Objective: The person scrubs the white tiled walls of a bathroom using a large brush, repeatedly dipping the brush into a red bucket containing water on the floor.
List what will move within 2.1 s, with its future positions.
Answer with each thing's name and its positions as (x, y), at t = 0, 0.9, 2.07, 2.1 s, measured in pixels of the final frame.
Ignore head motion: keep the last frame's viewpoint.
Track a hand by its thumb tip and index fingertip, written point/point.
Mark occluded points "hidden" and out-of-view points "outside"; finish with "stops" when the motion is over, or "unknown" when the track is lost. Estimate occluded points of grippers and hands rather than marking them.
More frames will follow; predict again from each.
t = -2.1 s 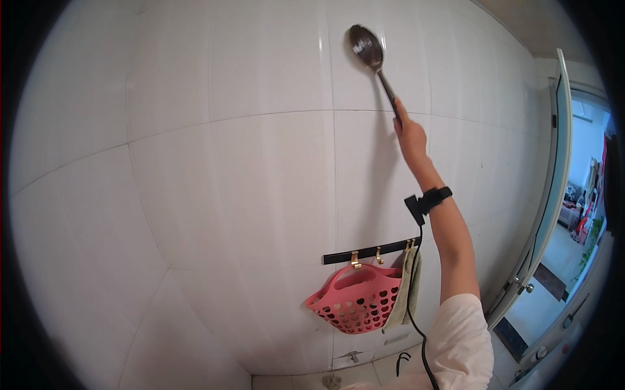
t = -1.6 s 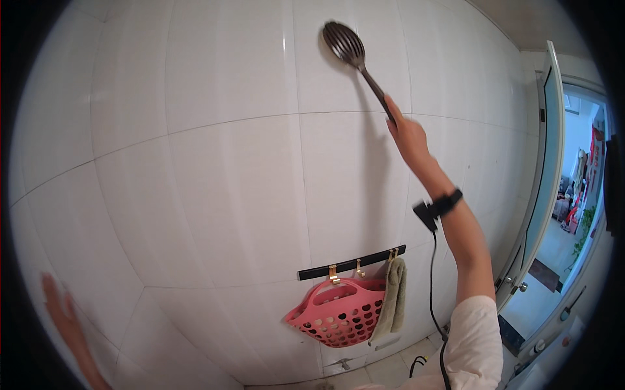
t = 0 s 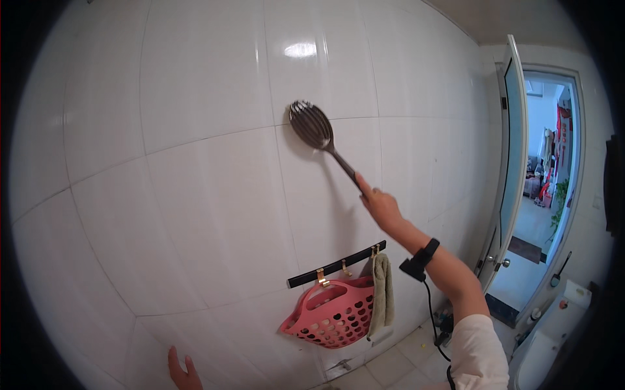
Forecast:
long-handled dark brown scrub brush: (330, 147) (396, 75) (385, 38) (395, 37)
left hand: (186, 357)/(171, 348) (221, 337)/(205, 328) (252, 326)/(236, 315) (251, 327)/(235, 316)
right hand: (364, 195)/(359, 170) (402, 123)/(407, 102) (395, 77)/(395, 59) (394, 73)/(395, 56)

